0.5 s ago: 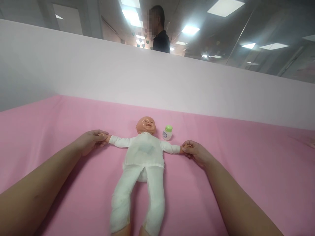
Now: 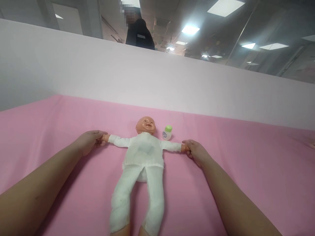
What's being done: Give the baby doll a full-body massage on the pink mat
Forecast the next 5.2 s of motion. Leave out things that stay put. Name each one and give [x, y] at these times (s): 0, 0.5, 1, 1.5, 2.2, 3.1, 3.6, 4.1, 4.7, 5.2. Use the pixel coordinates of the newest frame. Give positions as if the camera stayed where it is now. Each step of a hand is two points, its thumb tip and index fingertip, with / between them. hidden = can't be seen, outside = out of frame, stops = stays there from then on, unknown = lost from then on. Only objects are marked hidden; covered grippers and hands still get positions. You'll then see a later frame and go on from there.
right hand: [185, 141]/[183, 144] [181, 149]/[185, 148] [186, 141]/[184, 141] [181, 148]/[184, 148] [185, 144]/[184, 142] [160, 160]/[150, 156] [182, 137]/[186, 134] [178, 139]/[182, 134] [160, 158]/[154, 150] unknown

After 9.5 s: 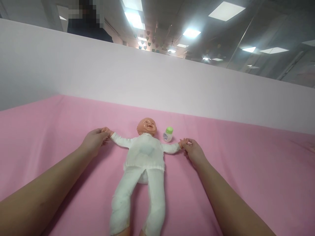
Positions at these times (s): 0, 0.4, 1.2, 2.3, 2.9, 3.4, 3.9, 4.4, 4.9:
left hand: [112, 135]/[110, 134] [133, 146]/[136, 139] [109, 136]/[108, 133] [133, 145]/[135, 139] [113, 142]/[112, 135] [134, 191]/[152, 167] [133, 170]/[146, 163] [135, 157]/[147, 148] [143, 210]/[159, 203]
right hand: [181, 142]/[184, 140] [166, 153]/[164, 144] unknown

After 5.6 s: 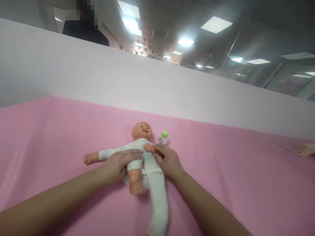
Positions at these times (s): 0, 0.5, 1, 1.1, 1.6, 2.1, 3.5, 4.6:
left hand: [131, 164]/[144, 158] [134, 207]/[151, 207] [131, 179]/[146, 177] [130, 168]/[143, 165] [133, 178]/[148, 176] [133, 191]/[152, 190] [135, 188]/[150, 186] [131, 193]/[152, 190]

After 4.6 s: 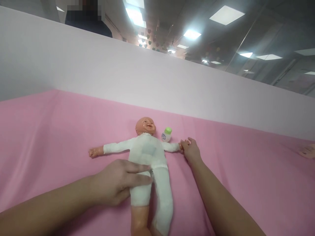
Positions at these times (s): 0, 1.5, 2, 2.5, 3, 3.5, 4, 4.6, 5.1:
baby doll in white outfit: [147, 163] [148, 163] [149, 162] [149, 162] [147, 162] [141, 161] [137, 159] stops
left hand: [136, 186]/[157, 183] [138, 191]/[159, 188] [133, 161]/[147, 156] [134, 159]/[147, 153] [136, 190]/[156, 187] [122, 162]/[130, 154] [128, 150]/[126, 154] [121, 136]/[117, 129] [131, 146]/[128, 127]

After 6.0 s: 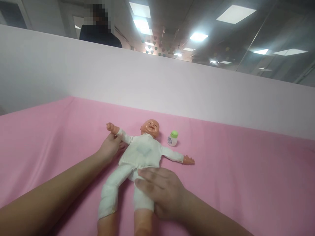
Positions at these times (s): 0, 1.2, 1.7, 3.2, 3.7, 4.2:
right hand: [148, 195]/[136, 182] [151, 190]/[144, 172] [144, 207]/[131, 203] [143, 202]/[131, 203] [156, 163]/[152, 151] [148, 198]/[135, 189]

